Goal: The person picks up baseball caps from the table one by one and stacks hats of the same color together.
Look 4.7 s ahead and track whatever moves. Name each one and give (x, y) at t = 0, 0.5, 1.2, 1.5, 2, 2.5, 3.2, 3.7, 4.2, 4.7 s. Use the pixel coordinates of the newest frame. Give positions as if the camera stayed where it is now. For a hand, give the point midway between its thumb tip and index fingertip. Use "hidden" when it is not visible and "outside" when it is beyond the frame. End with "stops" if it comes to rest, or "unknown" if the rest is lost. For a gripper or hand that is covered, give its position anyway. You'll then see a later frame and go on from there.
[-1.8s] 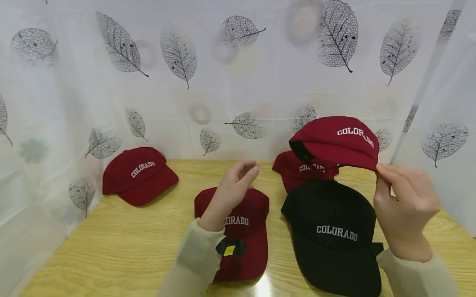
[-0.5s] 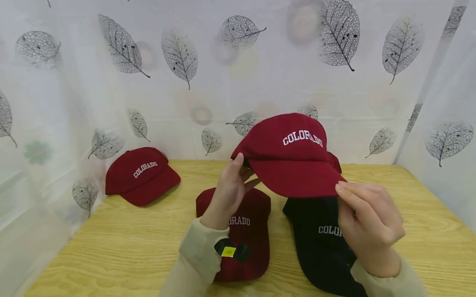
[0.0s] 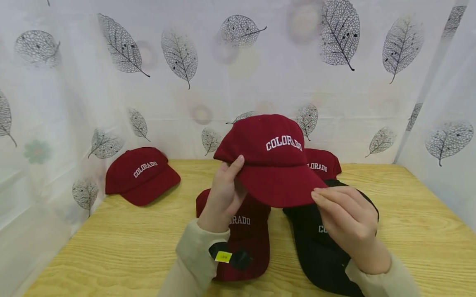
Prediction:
red Colorado baseball cap: (269, 158) (259, 160) (241, 186) (236, 196) (232, 209) (234, 217) (235, 220) stops
left hand: (244, 154) (226, 158) (205, 177) (200, 183) (202, 202) (206, 215) (205, 219) (205, 220) (204, 219) (202, 218)
right hand: (314, 197) (317, 180) (285, 172) (274, 187) (265, 202) (264, 207) (259, 218) (256, 225) (256, 231) (254, 238)

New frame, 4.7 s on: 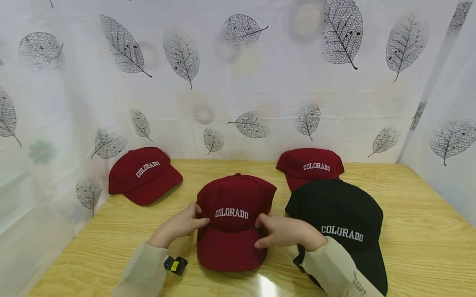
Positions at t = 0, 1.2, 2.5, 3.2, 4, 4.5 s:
left hand: (204, 218) (204, 220) (182, 204) (171, 202) (171, 210) (168, 195)

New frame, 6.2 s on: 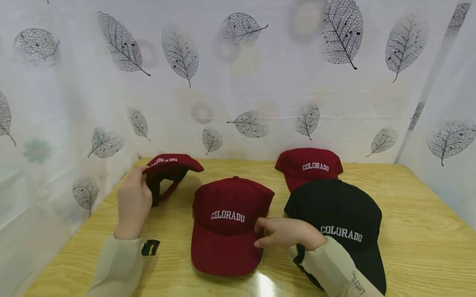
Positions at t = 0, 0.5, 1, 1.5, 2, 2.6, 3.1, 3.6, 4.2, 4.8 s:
red Colorado baseball cap: (167, 171) (180, 158) (208, 165) (224, 176) (230, 185) (232, 199) (231, 205) (231, 208) (230, 212) (229, 214)
left hand: (144, 172) (144, 167) (167, 173) (190, 186) (203, 196) (220, 223) (219, 235) (218, 241) (217, 244) (216, 247)
right hand: (256, 241) (256, 240) (256, 241) (256, 241) (258, 238) (268, 222) (254, 231) (255, 238) (254, 244) (255, 246)

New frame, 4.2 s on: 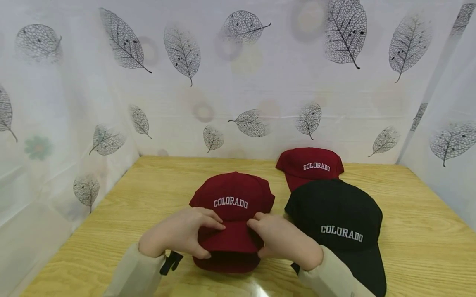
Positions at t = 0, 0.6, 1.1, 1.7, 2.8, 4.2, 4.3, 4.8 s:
red Colorado baseball cap: (231, 211) (231, 213) (231, 218) (230, 220) stops
left hand: (218, 243) (217, 246) (215, 248) (207, 223) (197, 191) (218, 186) (220, 190) (221, 199)
right hand: (255, 243) (255, 245) (251, 249) (254, 226) (268, 190) (246, 195) (246, 197) (246, 199)

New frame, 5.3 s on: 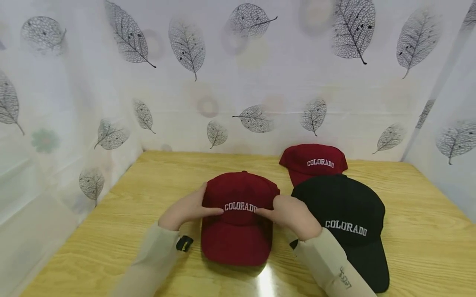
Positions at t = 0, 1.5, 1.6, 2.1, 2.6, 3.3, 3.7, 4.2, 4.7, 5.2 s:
red Colorado baseball cap: (239, 216) (226, 204) stops
left hand: (216, 197) (200, 206) (199, 204) (196, 200) (198, 201) (217, 220) (223, 242) (220, 237) stops
right hand: (264, 215) (249, 215) (249, 215) (252, 211) (251, 215) (249, 216) (250, 208) (250, 168) (242, 168) (244, 170)

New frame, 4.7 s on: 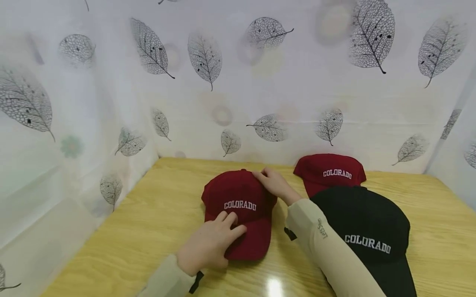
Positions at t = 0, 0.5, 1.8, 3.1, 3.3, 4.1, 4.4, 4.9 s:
left hand: (235, 245) (237, 245) (241, 240) (242, 244) (245, 248) (258, 213) stops
right hand: (256, 177) (259, 178) (262, 185) (260, 173) (269, 186) (282, 202) (289, 210) (307, 210)

